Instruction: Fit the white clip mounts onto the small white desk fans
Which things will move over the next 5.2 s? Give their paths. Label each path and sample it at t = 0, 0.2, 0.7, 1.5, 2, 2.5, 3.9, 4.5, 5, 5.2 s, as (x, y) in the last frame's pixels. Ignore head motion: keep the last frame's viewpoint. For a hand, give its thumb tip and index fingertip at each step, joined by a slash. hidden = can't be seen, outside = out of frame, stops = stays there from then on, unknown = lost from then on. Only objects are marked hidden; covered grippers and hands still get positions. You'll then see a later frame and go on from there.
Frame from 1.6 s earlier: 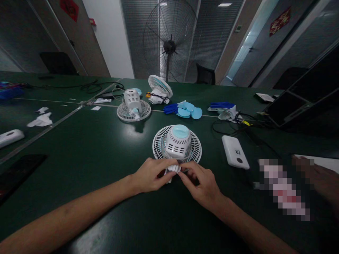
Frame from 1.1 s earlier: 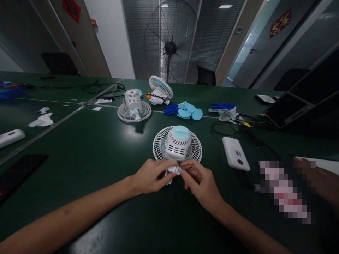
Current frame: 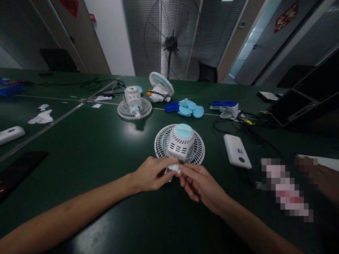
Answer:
right hand: (179, 165)/(179, 178) (180, 170)/(178, 171) (179, 167)/(178, 174) (180, 168)/(178, 178) (183, 170)/(177, 172) (180, 167)/(177, 180) (181, 173)/(180, 172) stops

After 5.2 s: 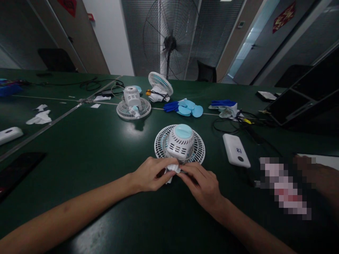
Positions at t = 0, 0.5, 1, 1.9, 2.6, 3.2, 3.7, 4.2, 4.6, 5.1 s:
white desk fan with blue cap: (180, 144) (180, 145) (180, 144) (180, 145) (121, 158) (91, 108) stops
white desk fan without cap: (133, 104) (133, 104) (133, 104) (133, 104) (133, 104) (133, 104) (133, 104) (135, 103) (135, 103) (145, 107)
light blue screw knob: (136, 109) (136, 109) (136, 109) (136, 109) (136, 109) (136, 109) (136, 109) (129, 108) (163, 122) (163, 122)
left hand: (173, 174)/(179, 167) (174, 175)/(179, 167) (173, 174)/(178, 167) (173, 175)/(178, 166) (93, 183)/(95, 168) (90, 122)/(81, 114) (137, 112)/(131, 106) (132, 112)/(127, 105) (135, 118)/(133, 110) (142, 128)/(144, 117)
right hand: (181, 175)/(178, 170) (181, 177)/(180, 172) (180, 178)/(179, 171) (178, 169)/(178, 180) (182, 169)/(181, 182) (181, 169)/(179, 182) (179, 170)/(179, 183) (179, 171)/(178, 184) (178, 170)/(178, 184) (178, 127)/(177, 114)

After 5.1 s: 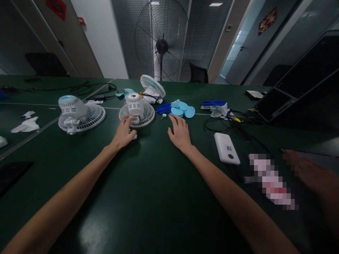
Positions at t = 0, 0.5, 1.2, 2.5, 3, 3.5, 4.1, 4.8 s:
white desk fan without cap: (136, 110) (147, 121) (183, 156) stops
white clip mount: (133, 133) (140, 143) (154, 174) (145, 167) (146, 166) (155, 169) (163, 180) (161, 178)
light blue screw knob: (164, 116) (169, 123) (184, 182) (183, 181) (182, 181) (177, 181) (175, 178) (177, 175)
left hand: (135, 131)/(137, 120) (144, 144)/(146, 135) (160, 179)/(157, 156) (152, 169)/(148, 164) (147, 165)/(147, 164) (155, 178)/(153, 164) (162, 200)/(164, 170) (159, 194)/(159, 178)
right hand: (171, 129)/(170, 115) (165, 125)/(167, 120) (183, 183)/(176, 175) (182, 185)/(175, 176) (182, 185)/(174, 176) (178, 185)/(171, 177) (181, 183)/(174, 178) (180, 183)/(174, 179)

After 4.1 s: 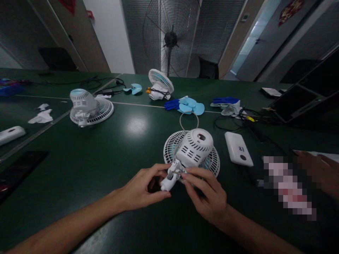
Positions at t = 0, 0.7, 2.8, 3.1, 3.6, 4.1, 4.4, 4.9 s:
white clip mount: (171, 177) (169, 175) (172, 174) (172, 181) (177, 185) (174, 184) (175, 184) (172, 182)
light blue screw knob: (184, 176) (187, 173) (177, 172) (176, 175) (181, 178) (179, 177) (180, 177) (177, 175)
left hand: (169, 197)/(172, 167) (167, 190)/(167, 174) unknown
right hand: (190, 181)/(183, 176) (188, 181)/(183, 177) (183, 182)/(175, 172) (184, 182)/(176, 173) (184, 181)/(188, 190) (189, 183)/(181, 176) (184, 181)/(185, 184) (190, 182)/(179, 176)

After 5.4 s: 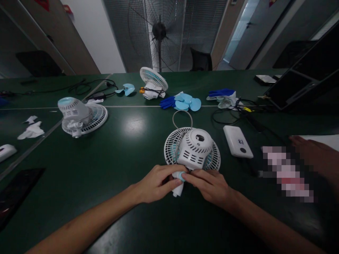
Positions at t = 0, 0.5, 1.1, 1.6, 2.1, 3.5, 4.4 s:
right hand: (196, 179)/(184, 177) (187, 179)/(186, 178) (190, 181)/(186, 174) (193, 181)/(184, 175) (189, 179)/(189, 180) (190, 179)/(183, 174) (192, 178)/(182, 173)

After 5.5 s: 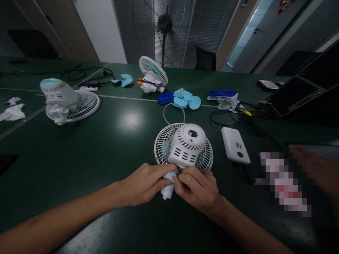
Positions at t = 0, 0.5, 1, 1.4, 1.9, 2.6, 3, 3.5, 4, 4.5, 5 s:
left hand: (173, 183)/(176, 181) (173, 182)/(177, 179) (173, 182)/(178, 177) (172, 182)/(179, 175) stops
right hand: (176, 177)/(179, 183) (176, 177)/(178, 182) (178, 178)/(177, 177) (181, 181)/(175, 174) (183, 180)/(175, 175) (183, 181)/(174, 176) (176, 177)/(180, 183) (181, 180)/(177, 176) (183, 182)/(176, 177) (184, 179)/(175, 176) (180, 181)/(176, 175)

